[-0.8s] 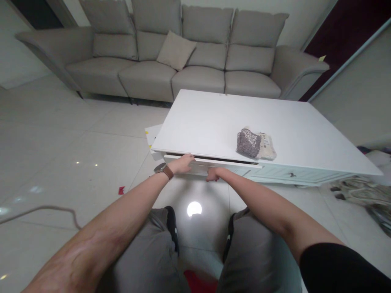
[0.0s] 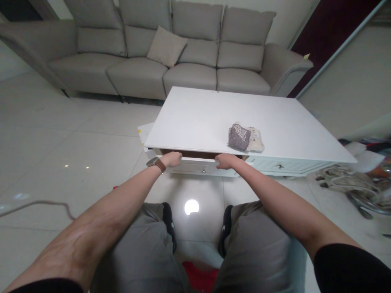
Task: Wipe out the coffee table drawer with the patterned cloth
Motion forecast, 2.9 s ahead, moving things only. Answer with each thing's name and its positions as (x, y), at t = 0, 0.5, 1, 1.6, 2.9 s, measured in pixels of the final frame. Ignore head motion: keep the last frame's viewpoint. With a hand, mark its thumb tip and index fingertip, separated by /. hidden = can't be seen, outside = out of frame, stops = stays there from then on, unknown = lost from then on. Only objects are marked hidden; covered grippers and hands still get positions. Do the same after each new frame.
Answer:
patterned purple and beige cloth: (245, 138) (245, 138) (245, 138) (245, 138) (232, 160)
white-fronted wooden drawer: (201, 164) (201, 167) (201, 174) (202, 180) (198, 186)
left hand: (180, 163)/(181, 159) (176, 169)/(178, 168) (175, 186)/(175, 183) (172, 201)/(172, 196) (202, 171)/(204, 163)
right hand: (218, 166)/(216, 162) (224, 173)/(223, 171) (226, 187)/(225, 184) (228, 201)/(226, 196) (234, 157)/(232, 151)

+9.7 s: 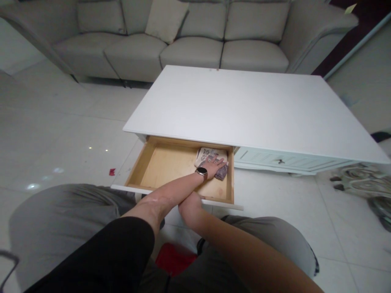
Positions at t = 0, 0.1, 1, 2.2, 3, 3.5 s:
patterned purple and beige cloth: (213, 162) (212, 161) (161, 166) (192, 169) (216, 164) (205, 160)
left hand: (213, 170)/(226, 164) (211, 169)/(224, 163) (155, 177)/(166, 168) (182, 185)/(197, 175) (210, 175)/(223, 171) (208, 171)/(213, 158)

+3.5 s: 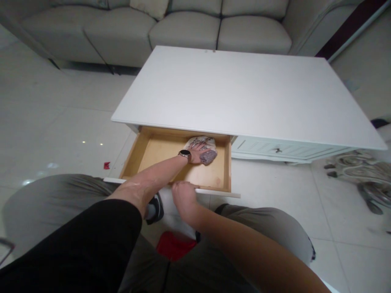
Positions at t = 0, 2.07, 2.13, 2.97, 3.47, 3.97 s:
patterned purple and beige cloth: (202, 151) (211, 169) (212, 168) (193, 147) (160, 146) (140, 142)
left hand: (205, 162)/(210, 149) (218, 188)/(220, 169) (218, 188)/(220, 169) (201, 159)/(203, 146) (159, 157)/(165, 145) (132, 151)/(145, 140)

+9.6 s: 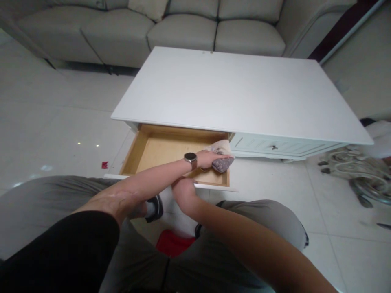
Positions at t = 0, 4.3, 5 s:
patterned purple and beige cloth: (221, 156) (168, 143) (158, 148)
left hand: (212, 164)/(227, 156) (158, 150)/(164, 145) (160, 160)/(162, 144)
right hand: (176, 186)/(174, 183) (157, 207)/(146, 204) (160, 200)/(151, 195)

